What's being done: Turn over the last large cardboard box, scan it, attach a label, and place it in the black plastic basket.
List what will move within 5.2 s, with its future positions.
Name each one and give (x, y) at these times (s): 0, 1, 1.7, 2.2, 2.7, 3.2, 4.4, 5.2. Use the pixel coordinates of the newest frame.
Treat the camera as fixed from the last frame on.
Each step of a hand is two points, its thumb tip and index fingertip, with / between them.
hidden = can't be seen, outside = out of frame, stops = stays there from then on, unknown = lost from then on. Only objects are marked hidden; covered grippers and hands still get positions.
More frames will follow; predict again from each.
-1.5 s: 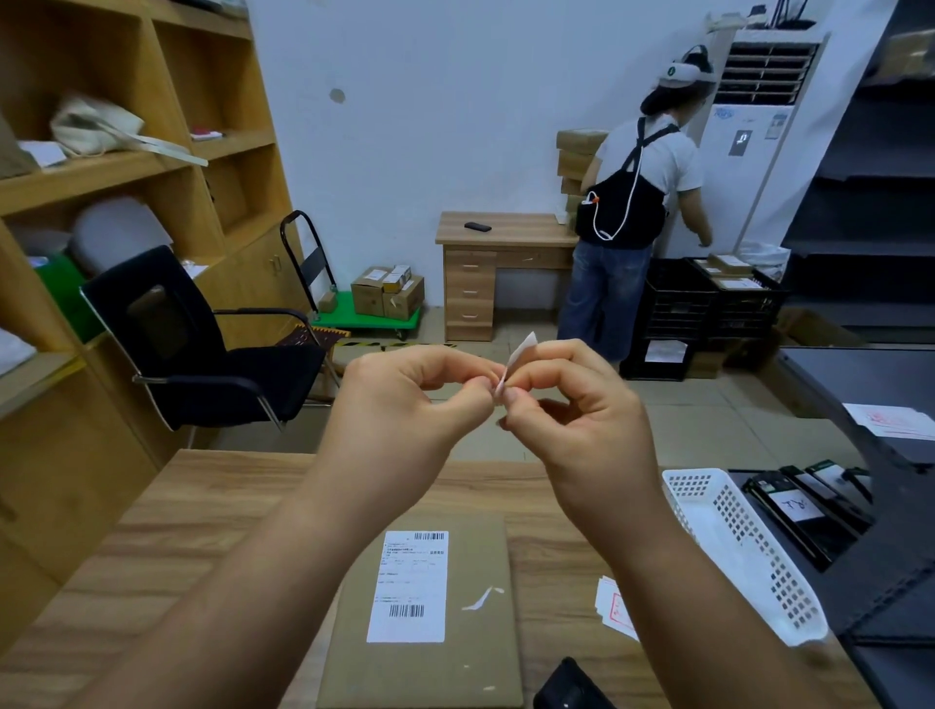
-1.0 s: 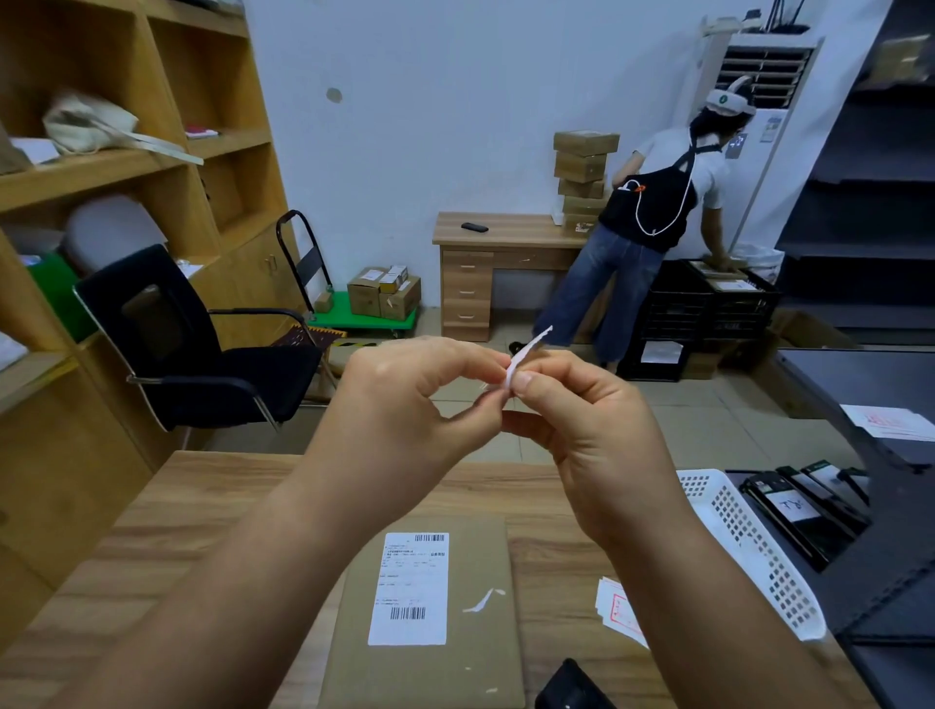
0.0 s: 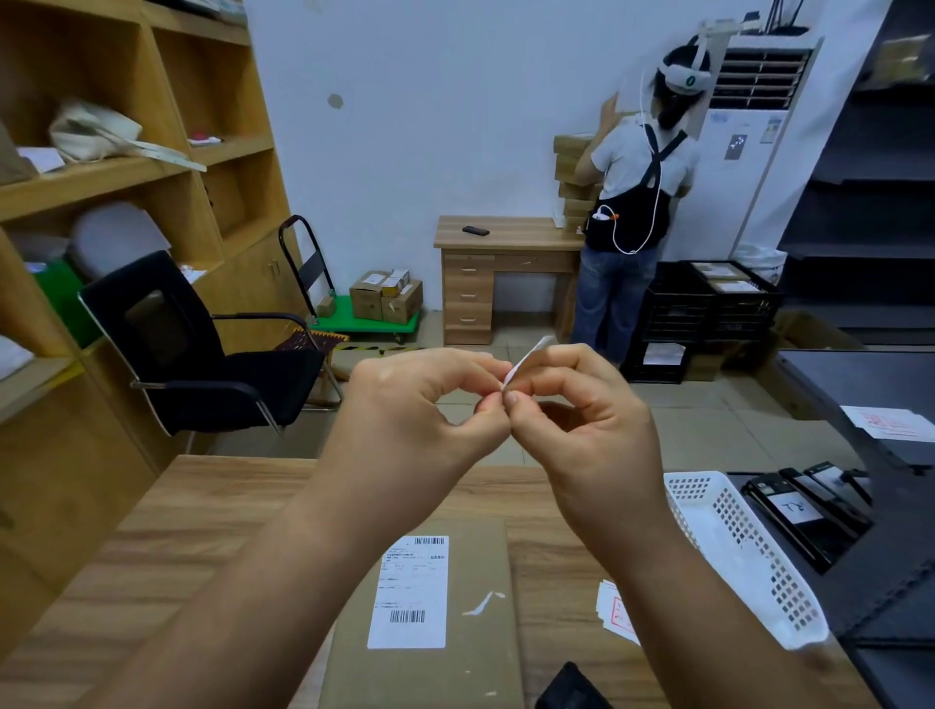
white label with faint red print: (524, 361) (473, 394) (515, 450) (647, 482) (637, 635) (640, 657) stops
white label with patchy red stamp: (622, 613) (622, 613) (622, 613) (622, 613) (622, 613) (632, 616) (588, 435) (650, 407)
left hand: (504, 394)/(516, 385) (460, 427)/(478, 427) (505, 478)/(516, 473) (633, 512)/(642, 508) (596, 615)/(597, 604) (585, 592)/(583, 576) (578, 436)/(539, 389) (683, 421)/(678, 397)
right hand: (506, 396)/(494, 404) (464, 434)/(459, 440) (505, 478)/(494, 484) (646, 485)/(636, 483) (646, 638)/(646, 626) (639, 618)/(647, 612) (633, 456)/(631, 452) (702, 435)/(679, 415)

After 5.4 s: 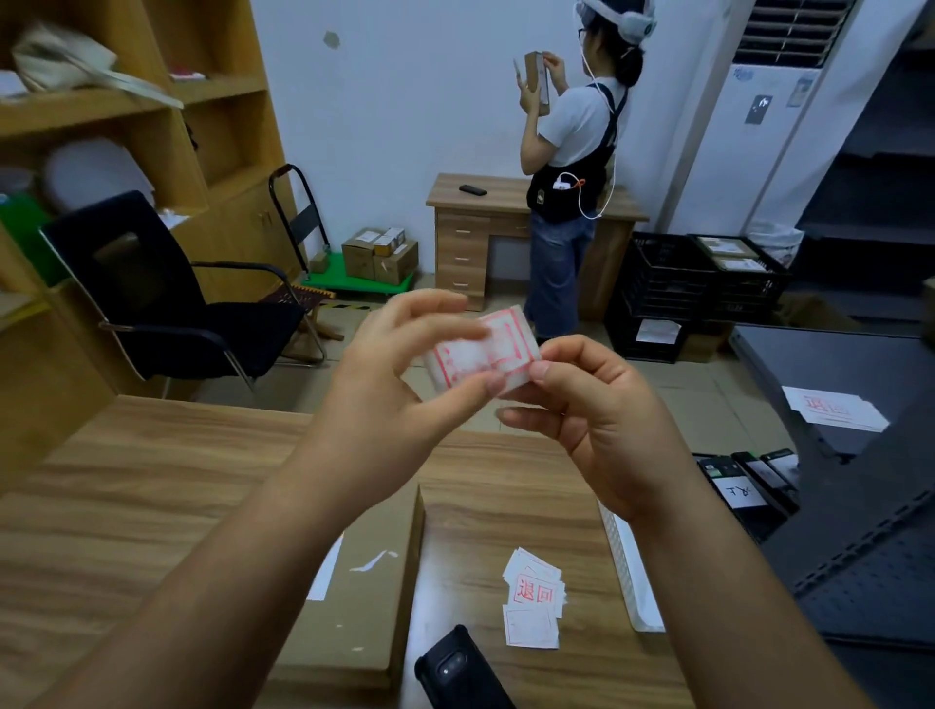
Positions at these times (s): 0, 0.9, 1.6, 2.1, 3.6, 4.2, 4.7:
white label with patchy red stamp: (484, 352) (481, 343) (478, 361) (471, 363) (618, 359) (637, 367) (612, 366)
left hand: (500, 375)/(494, 332) (492, 398)/(491, 366) (494, 374)/(497, 347) (490, 378)/(490, 354) (612, 401)/(621, 398) (645, 410)/(649, 403) (616, 407)/(630, 408)
right hand: (527, 372)/(528, 365) (495, 401)/(496, 399) (517, 396)/(504, 391) (505, 393)/(502, 395) (615, 407)/(607, 412) (643, 417)/(634, 421) (625, 415)/(623, 422)

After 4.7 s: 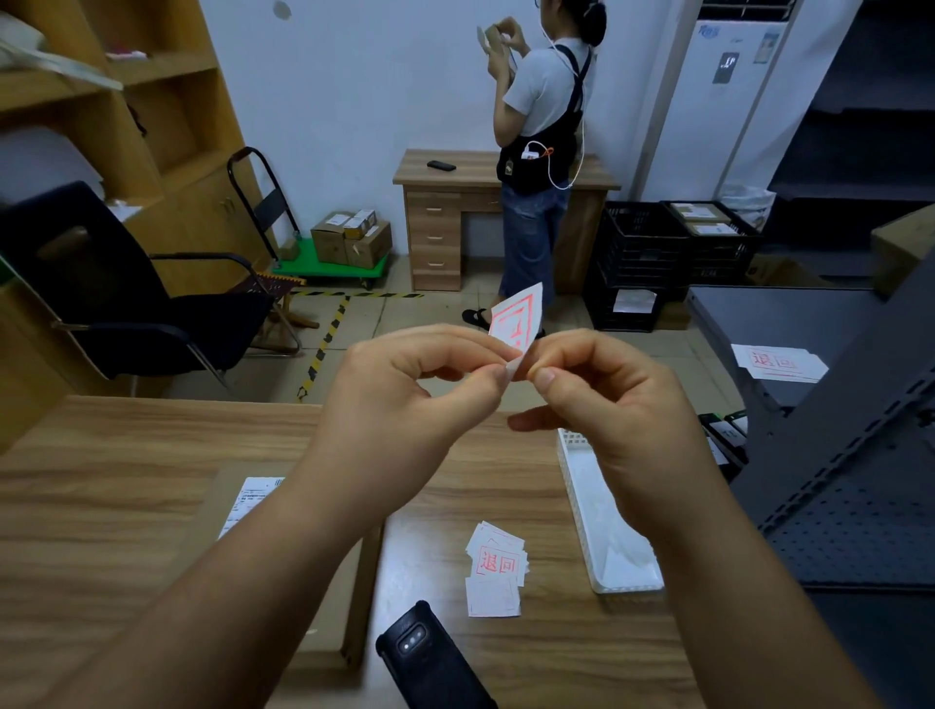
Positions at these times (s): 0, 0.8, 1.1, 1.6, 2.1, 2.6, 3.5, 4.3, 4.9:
white label with patchy red stamp: (514, 326) (404, 310) (368, 313) (395, 280) (401, 274) (432, 309) (415, 255) (390, 289) (395, 300)
left hand: (509, 366)/(524, 367) (399, 337)/(371, 271) (346, 318)/(318, 267) (334, 371)/(324, 292) (364, 350)/(339, 282) (360, 334)/(371, 297) (361, 275)/(340, 257) (400, 290)/(398, 263) (401, 308)/(407, 278)
right hand: (529, 376)/(525, 383) (456, 339)/(451, 336) (405, 351)/(412, 362) (410, 328)/(411, 316) (413, 329)/(412, 315) (441, 299)/(447, 292) (434, 317)/(429, 305) (445, 306)/(413, 295) (429, 304)/(404, 295)

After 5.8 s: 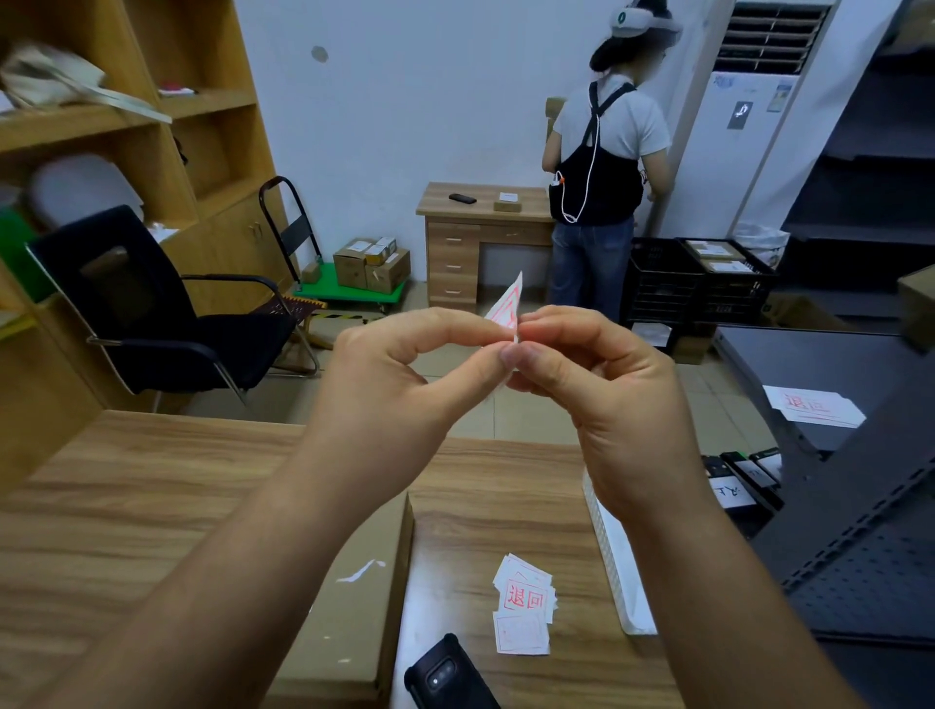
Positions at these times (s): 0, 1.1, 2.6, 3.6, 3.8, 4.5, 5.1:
white label with patchy red stamp: (505, 316) (487, 325) (523, 615) (514, 621) stops
white label with bold red stamp: (524, 598) (524, 598) (524, 598) (497, 515) (476, 450) (454, 394) (409, 385)
left hand: (515, 345)/(520, 332) (512, 370)/(510, 330) (486, 567)/(483, 553) (488, 513)/(474, 478) (465, 446)/(446, 411) (447, 381)/(416, 329) (390, 368)/(380, 316)
right hand: (518, 356)/(519, 332) (531, 357)/(499, 342) (541, 618)/(537, 608) (507, 508)/(508, 497) (519, 447)/(508, 442) (482, 399)/(489, 381) (432, 373)/(425, 358)

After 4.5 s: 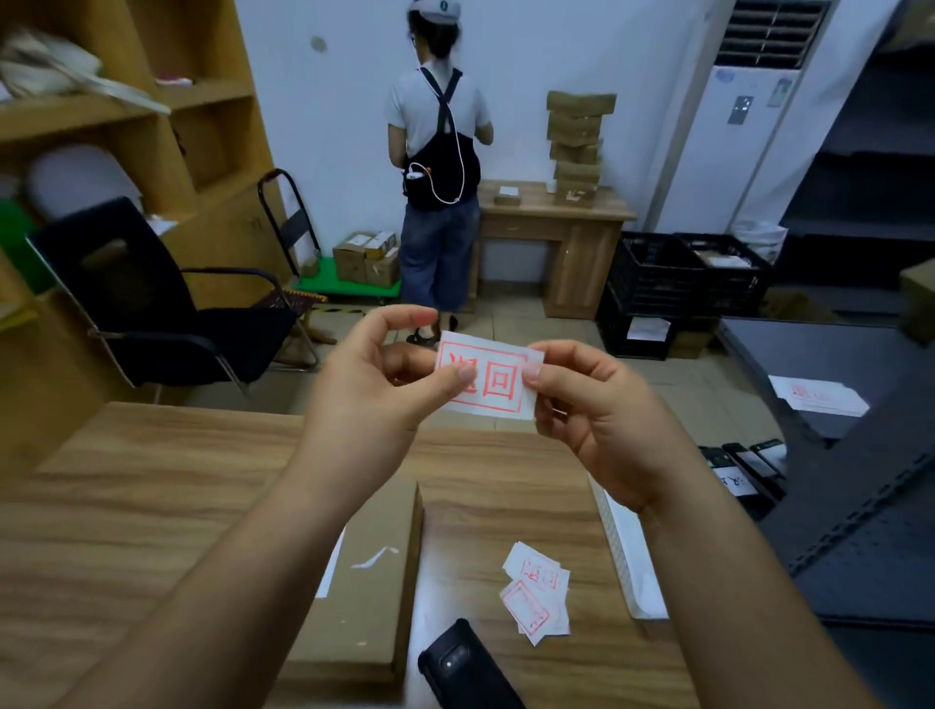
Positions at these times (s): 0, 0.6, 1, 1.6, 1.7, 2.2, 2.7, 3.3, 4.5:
white label with bold red stamp: (488, 376) (435, 365) (417, 364) (457, 336) (463, 331) (506, 327) (531, 328) (518, 325) (522, 332)
left hand: (477, 365)/(445, 315) (422, 352)/(414, 301) (416, 345)/(408, 303) (436, 322)/(425, 291) (439, 315)/(425, 288) (474, 315)/(448, 271) (521, 342)/(520, 301) (511, 337)/(510, 311) (501, 353)/(512, 344)
right hand: (511, 382)/(517, 365) (466, 356)/(455, 343) (443, 355)/(441, 346) (503, 344)/(486, 344) (505, 350)/(489, 347) (532, 348)/(519, 351) (561, 332)/(525, 327) (532, 349)/(513, 340) (523, 360)/(508, 357)

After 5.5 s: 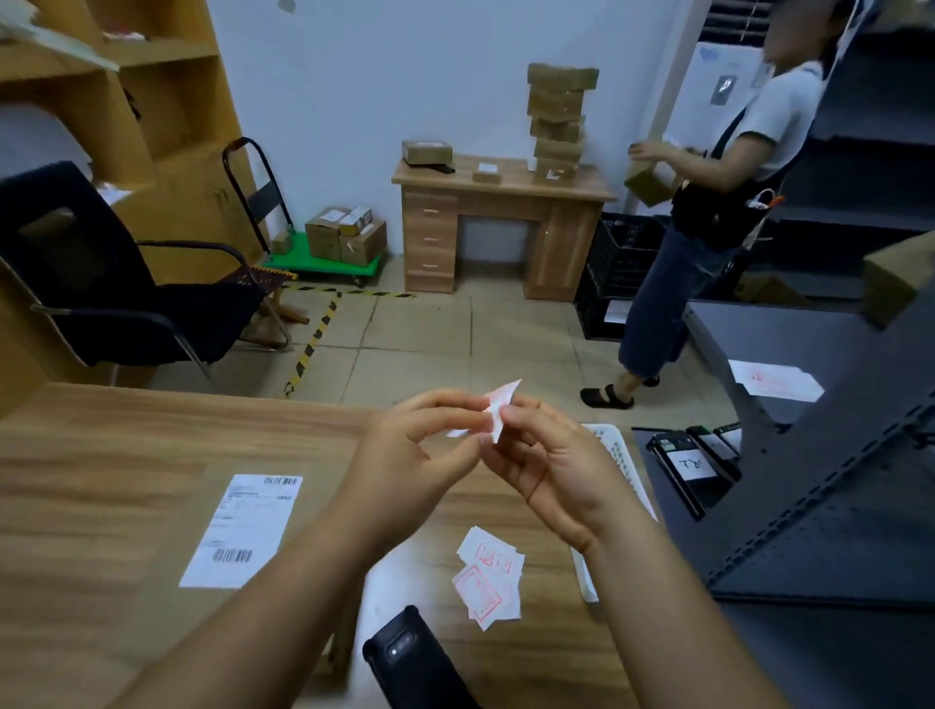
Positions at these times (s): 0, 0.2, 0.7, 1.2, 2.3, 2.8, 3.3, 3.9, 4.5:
white label with bold red stamp: (497, 408) (481, 471) (478, 539) (450, 536) stops
white label with red stamp: (497, 560) (497, 560) (497, 560) (497, 560) (501, 563) (502, 560) (491, 511) (410, 300) (426, 277)
left hand: (485, 436)/(494, 424) (466, 485)/(473, 475) (433, 548)/(441, 540) (425, 543)/(432, 537) (429, 548)/(435, 542) (427, 539)/(433, 536) (435, 504)/(438, 489) (405, 301)/(410, 310) (419, 277)/(411, 256)
right hand: (496, 410)/(490, 403) (496, 478)/(497, 474) (512, 557)/(508, 547) (497, 602)/(498, 596) (515, 575)/(517, 570) (521, 576)/(517, 558) (516, 537)/(509, 523) (471, 318)/(459, 303) (476, 298)/(467, 289)

